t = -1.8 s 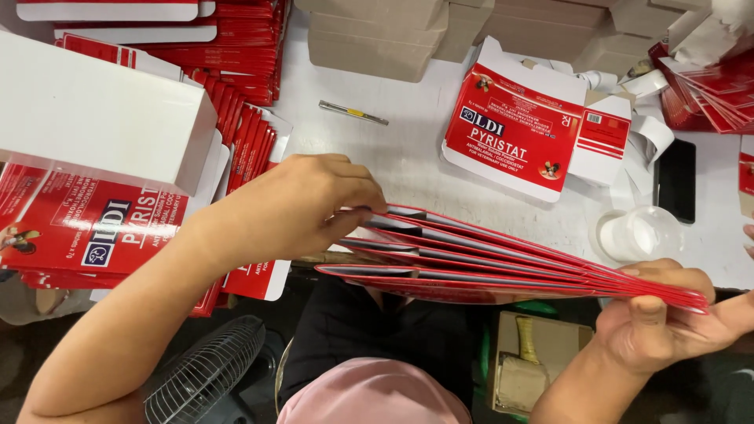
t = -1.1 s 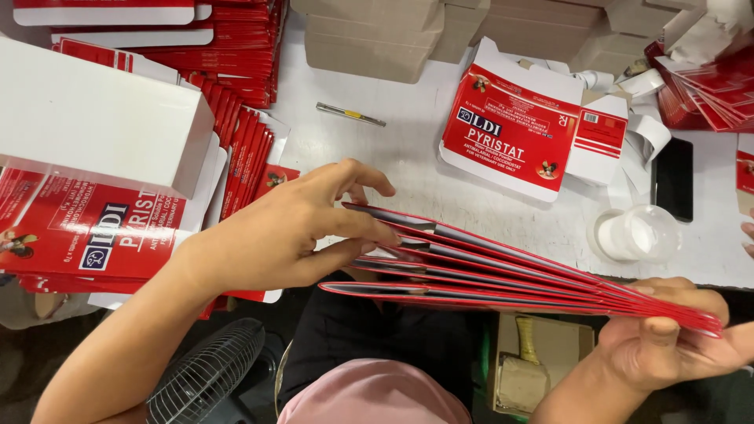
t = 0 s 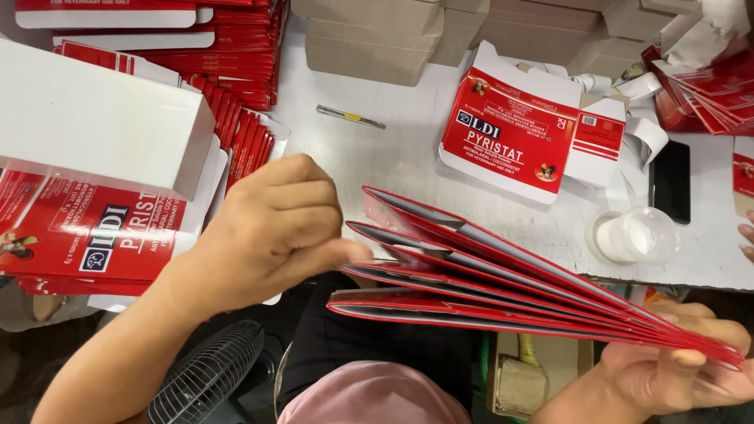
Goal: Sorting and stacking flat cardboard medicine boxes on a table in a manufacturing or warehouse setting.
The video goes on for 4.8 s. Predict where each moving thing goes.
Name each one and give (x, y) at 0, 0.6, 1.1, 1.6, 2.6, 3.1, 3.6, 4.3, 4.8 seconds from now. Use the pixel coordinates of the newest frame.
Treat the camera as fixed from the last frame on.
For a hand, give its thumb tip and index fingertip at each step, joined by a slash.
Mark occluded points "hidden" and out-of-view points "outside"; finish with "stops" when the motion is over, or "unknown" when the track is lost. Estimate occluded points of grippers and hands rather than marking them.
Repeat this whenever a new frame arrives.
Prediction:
bunch of folded red Pyristat cartons: (518, 289) (514, 295) (514, 304) (487, 265) (395, 243) (393, 248) (401, 247) (398, 248) (394, 252)
left hand: (360, 250)/(318, 240) (392, 295)/(375, 270) (348, 285)/(372, 268) (426, 301)/(392, 239) (401, 228)/(407, 178) (406, 214)/(411, 179) (407, 213)/(409, 176) (398, 220)/(397, 186) (400, 224)/(399, 188)
right hand: (686, 343)/(687, 329) (676, 351)/(696, 343) (669, 371)/(677, 367) (606, 308)/outside (419, 286)/(427, 262) (446, 272)/(455, 256) (667, 306)/(683, 278) (648, 211)/(730, 175) (645, 213)/(717, 170)

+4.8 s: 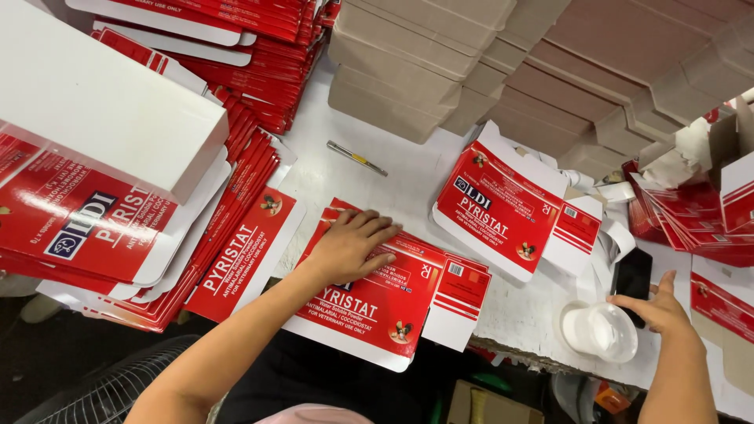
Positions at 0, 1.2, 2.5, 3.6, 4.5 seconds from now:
flat red Pyristat carton: (512, 206) (512, 206) (527, 193) (414, 305) (380, 283)
left hand: (392, 258)/(398, 225) (353, 248)/(326, 197) (400, 283)/(406, 257) (360, 215)/(369, 231) (373, 271)/(343, 206)
right hand: (612, 299)/(678, 273) (461, 283)/(515, 262) (611, 200)/(699, 182) (513, 271)/(490, 243) (542, 316)/(591, 291)

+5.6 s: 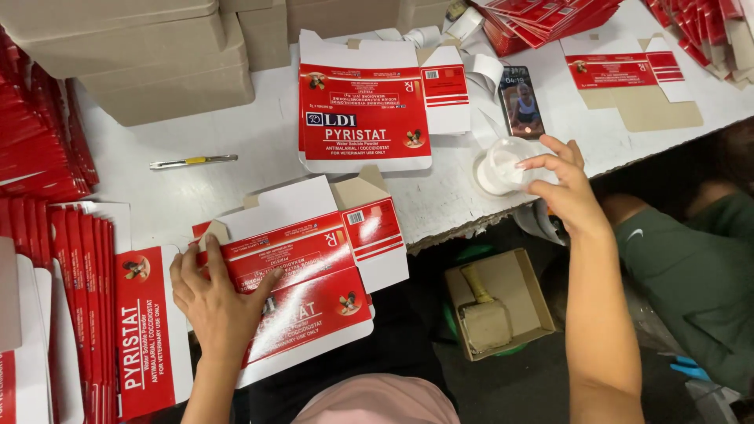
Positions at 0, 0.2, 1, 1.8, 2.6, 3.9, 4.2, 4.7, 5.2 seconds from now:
flat red Pyristat carton: (304, 269) (304, 271) (304, 267) (312, 263) (309, 263) (310, 281) (291, 278) (310, 281) (297, 288)
left hand: (280, 274)/(209, 238) (277, 275)/(204, 242) (281, 277)/(210, 247) (282, 277)/(206, 251) (280, 274)/(203, 250) (225, 264)/(208, 244) (208, 267)/(197, 242) (241, 256)/(227, 221) (220, 253)/(220, 253)
right hand: (525, 192)/(521, 172) (518, 200)/(508, 178) (397, 194)/(383, 182) (255, 245)/(223, 238) (372, 183)/(353, 160) (402, 199)/(420, 165) (396, 203)/(434, 168) (385, 189)/(428, 140) (333, 203)/(333, 168)

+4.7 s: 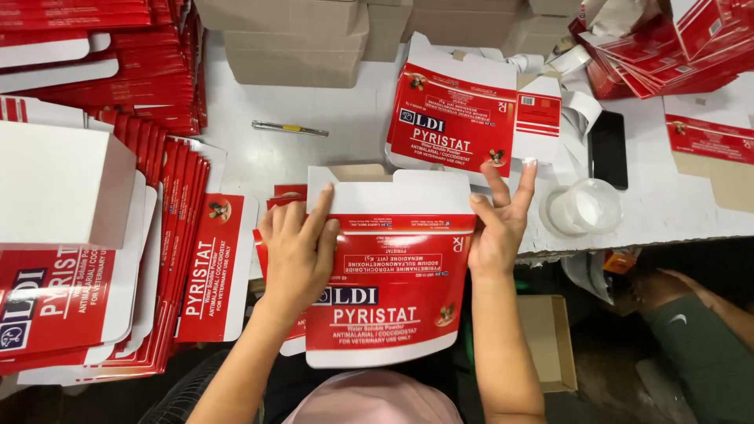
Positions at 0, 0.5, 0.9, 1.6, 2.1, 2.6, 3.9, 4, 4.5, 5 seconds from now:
flat red Pyristat carton: (379, 265) (361, 269) (361, 264) (366, 276) (359, 269) (357, 269) (358, 275) stops
flat red Pyristat carton: (467, 110) (467, 110) (467, 110) (467, 110) (467, 110) (467, 110) (377, 266) (391, 264) (369, 252) (368, 249)
left hand: (332, 224)/(329, 189) (309, 216)/(307, 216) (357, 244)/(303, 199) (358, 246)/(308, 196) (357, 238)/(300, 191) (367, 248)/(363, 225) (278, 210)/(288, 206) (298, 210)/(312, 218) (322, 235)/(283, 198) (341, 250)/(290, 205)
right hand: (477, 198)/(529, 163) (416, 199)/(427, 166) (389, 205)/(393, 172) (475, 209)/(492, 172) (435, 212)/(468, 177) (468, 183)/(484, 115) (460, 227)/(476, 171) (465, 224)/(463, 178) (449, 226)/(481, 174) (465, 217)/(457, 188)

